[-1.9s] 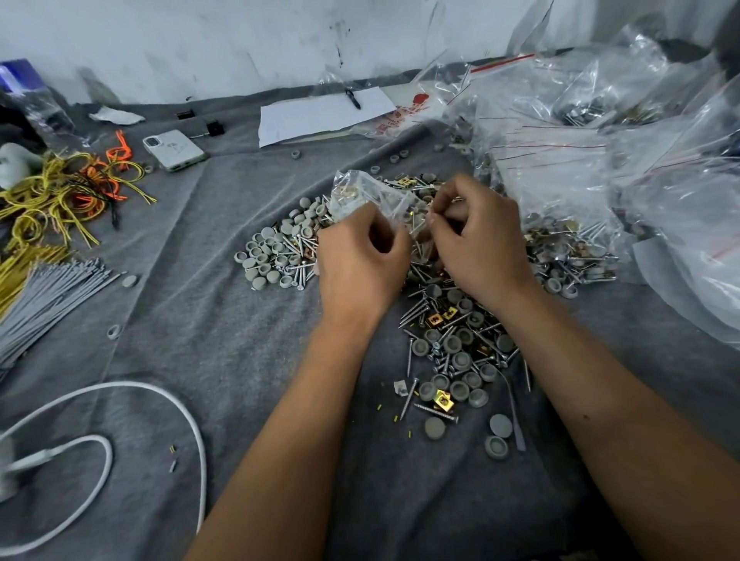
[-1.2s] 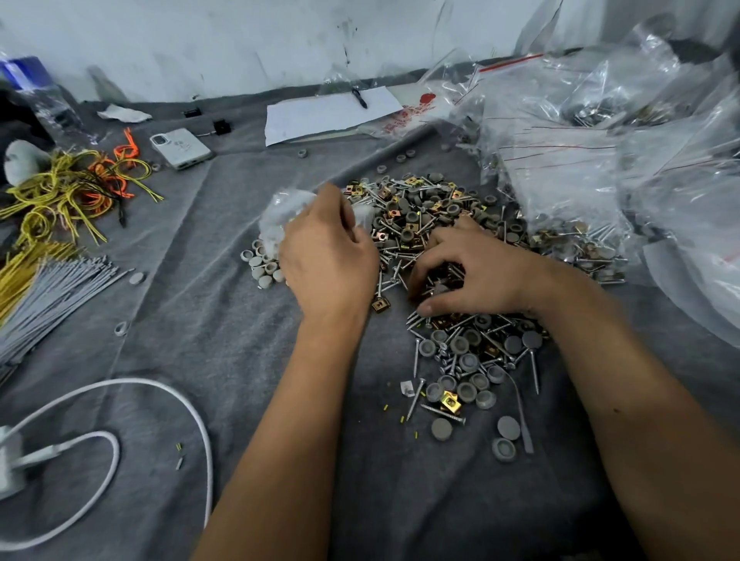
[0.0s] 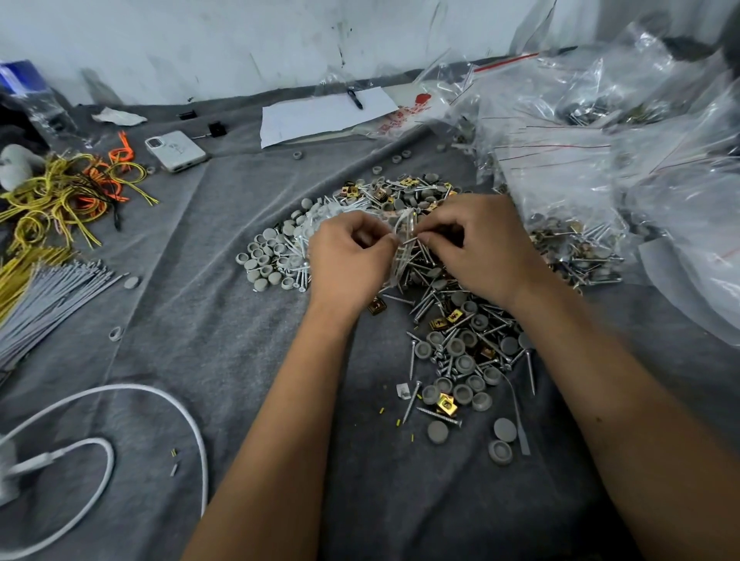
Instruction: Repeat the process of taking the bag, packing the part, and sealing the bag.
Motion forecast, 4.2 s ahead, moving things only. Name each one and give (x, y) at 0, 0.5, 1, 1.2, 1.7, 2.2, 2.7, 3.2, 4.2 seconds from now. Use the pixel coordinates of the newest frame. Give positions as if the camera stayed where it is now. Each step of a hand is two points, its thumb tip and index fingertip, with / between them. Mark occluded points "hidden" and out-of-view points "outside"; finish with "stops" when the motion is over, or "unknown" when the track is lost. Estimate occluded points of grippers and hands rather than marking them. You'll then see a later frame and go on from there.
small clear zip bag: (397, 235) (391, 225) (375, 224) (366, 225) (387, 232) (394, 227) (365, 219) (360, 217) (392, 235)
long silver screw: hidden hidden (399, 301) (396, 299) (400, 237) hidden hidden hidden hidden
gray plastic cap: hidden hidden hidden hidden hidden hidden hidden (383, 295) (396, 221)
left hand: (391, 238)/(393, 241) (384, 232)/(385, 234) (360, 225)/(364, 224) (358, 222)/(361, 226) (380, 233)/(382, 234) (387, 239)/(391, 241) (354, 225)/(359, 221) (348, 222)/(352, 220) (385, 233)/(387, 236)
right hand: (420, 235)/(413, 228) (412, 244)/(399, 229) (404, 253)/(403, 239) (395, 307)/(405, 290) (413, 241)/(411, 236) (418, 253)/(403, 241) (408, 237)/(395, 219) (381, 297)/(374, 288) (403, 227)/(405, 213)

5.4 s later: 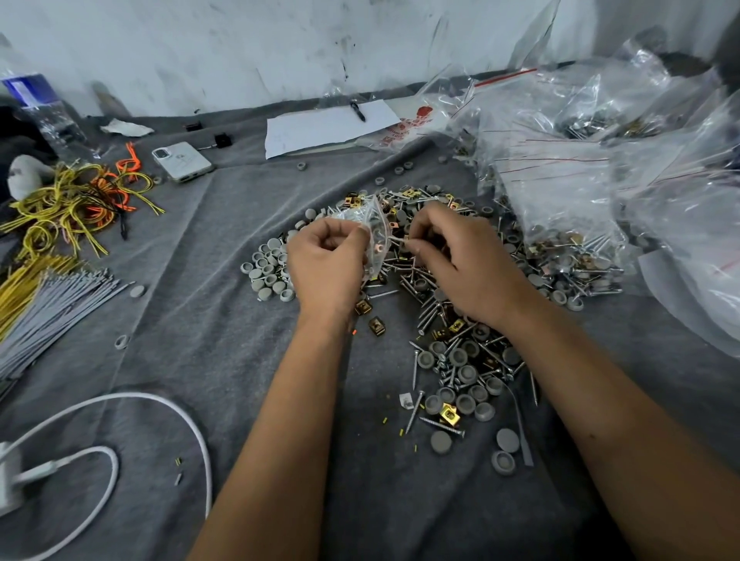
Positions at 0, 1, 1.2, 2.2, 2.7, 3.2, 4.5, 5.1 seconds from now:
small clear zip bag: (372, 231) (367, 229) (365, 228) (392, 240) (360, 228) (348, 225) (381, 233) (386, 238)
long silver screw: (384, 294) (384, 294) (384, 294) (401, 250) hidden hidden hidden hidden
left hand: (362, 235)/(365, 235) (355, 230)/(357, 230) (355, 230)/(356, 229) (382, 241)/(385, 244) (348, 231)/(352, 230) (334, 227)/(337, 228) (371, 235)/(374, 235) (376, 237)/(378, 239)
right hand: (408, 243)/(412, 239) (401, 265)/(401, 255) (390, 298)/(386, 270) (409, 250)/(409, 242) (394, 261)/(397, 246) (377, 297)/(374, 290) (423, 278)/(423, 262) (436, 324)/(437, 310)

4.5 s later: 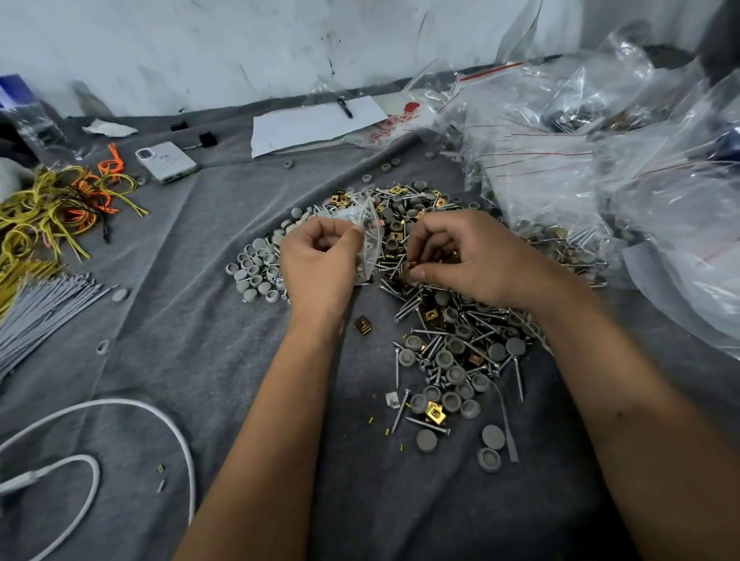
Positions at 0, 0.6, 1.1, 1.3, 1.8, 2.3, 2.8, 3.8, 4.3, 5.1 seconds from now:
small clear zip bag: (365, 231) (371, 236) (376, 237) (374, 238) (377, 238) (384, 242) (395, 241) (388, 242) stops
square brass clip: hidden hidden hidden hidden (437, 310) (418, 277) (399, 245) hidden hidden hidden
left hand: (356, 233)/(359, 233) (361, 235)/(362, 237) (365, 237)/(366, 239) (365, 238)/(367, 241) (364, 238)/(366, 241) (375, 242)/(376, 244) (392, 245)/(391, 249) (379, 239)/(378, 241) stops
right hand: (408, 276)/(408, 260) (422, 321)/(423, 308) (416, 322)/(406, 308) (418, 309)/(420, 307) (434, 322)/(426, 303) (417, 259)/(417, 247) (407, 252)/(399, 236) (424, 306)/(421, 296) (403, 313)/(407, 301) (397, 333)/(401, 322)

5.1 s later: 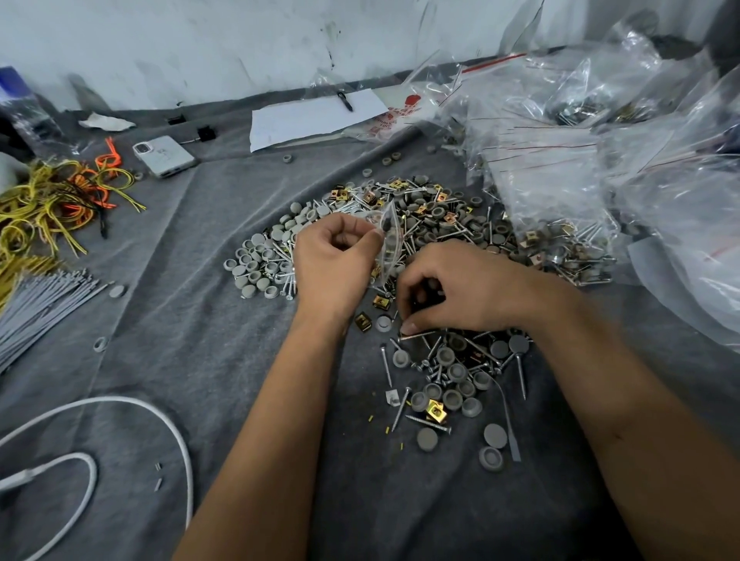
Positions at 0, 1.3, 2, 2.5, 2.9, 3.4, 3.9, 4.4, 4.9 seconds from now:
small clear zip bag: (387, 239) (391, 249) (397, 244) (366, 230) (333, 225) (402, 241) (413, 242) (405, 241) (402, 241)
left hand: (379, 233)/(377, 234) (382, 244)/(384, 243) (384, 241)/(385, 240) (355, 234)/(355, 233) (325, 226)/(330, 219) (392, 246)/(395, 251) (401, 251)/(406, 255) (396, 243)/(397, 246) (392, 240)/(391, 243)
right hand: (397, 330)/(401, 318) (399, 244)/(406, 233) (412, 242)/(408, 223) (444, 262)/(444, 256) (450, 282)/(446, 267) (446, 281)/(444, 261) (434, 251)/(437, 243) (417, 231)/(415, 220) (422, 237)/(412, 221)

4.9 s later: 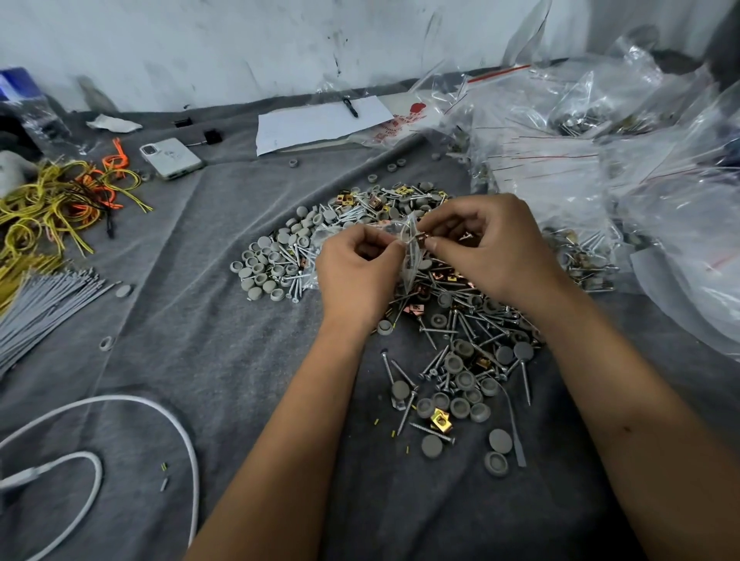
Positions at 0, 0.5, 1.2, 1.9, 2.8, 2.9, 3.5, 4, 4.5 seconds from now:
small clear zip bag: (408, 246) (394, 238) (394, 239) (402, 243) (398, 242) (398, 242) (397, 240) (398, 242) (408, 248)
small metal nut: (421, 237) (448, 248) hidden hidden hidden hidden hidden hidden hidden
left hand: (398, 245)/(397, 248) (382, 241)/(384, 241) (381, 243)/(382, 242) (390, 244)/(391, 246) (385, 242)/(386, 245) (386, 242)/(388, 245) (386, 239)/(388, 244) (387, 240)/(390, 245) (398, 247)/(398, 249)
right hand: (428, 243)/(419, 227) (442, 231)/(442, 243) (453, 283)/(447, 272) (430, 236)/(435, 224) (450, 280)/(442, 267) (446, 282)/(434, 268) (441, 250)/(436, 251) (442, 286)/(450, 268) (423, 232)/(417, 220)

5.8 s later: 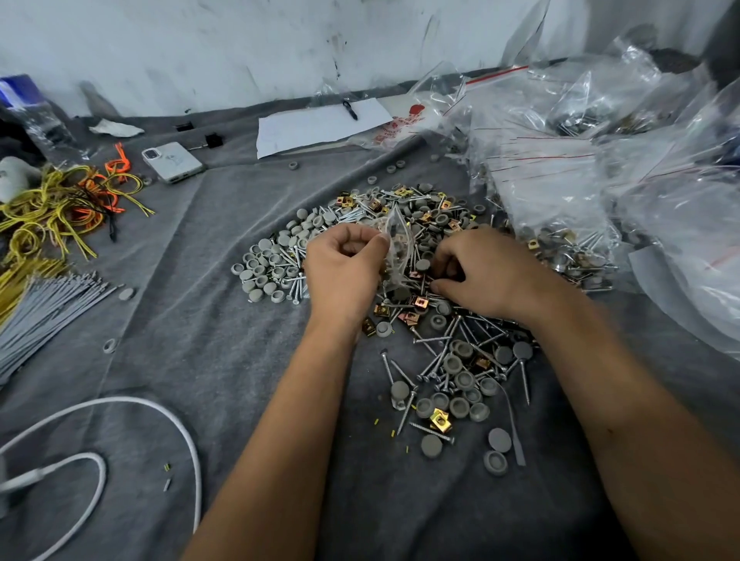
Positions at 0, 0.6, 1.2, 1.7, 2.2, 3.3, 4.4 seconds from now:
small clear zip bag: (395, 242) (397, 241) (393, 242) (412, 255) (399, 246) (404, 254) (364, 232)
small metal nut: hidden hidden (433, 241) (418, 246) (406, 239) hidden hidden
left hand: (382, 240)/(384, 242) (384, 239)/(386, 243) (382, 238)/(382, 240) (403, 245)/(402, 248) (387, 241)/(389, 242) (396, 243)/(394, 247) (338, 227)/(342, 227)
right hand: (430, 283)/(434, 275) (422, 267)/(438, 268) (434, 240)/(434, 229) (421, 228)/(424, 218) (414, 241)/(411, 223) (418, 258)/(409, 245) (420, 258)/(413, 229)

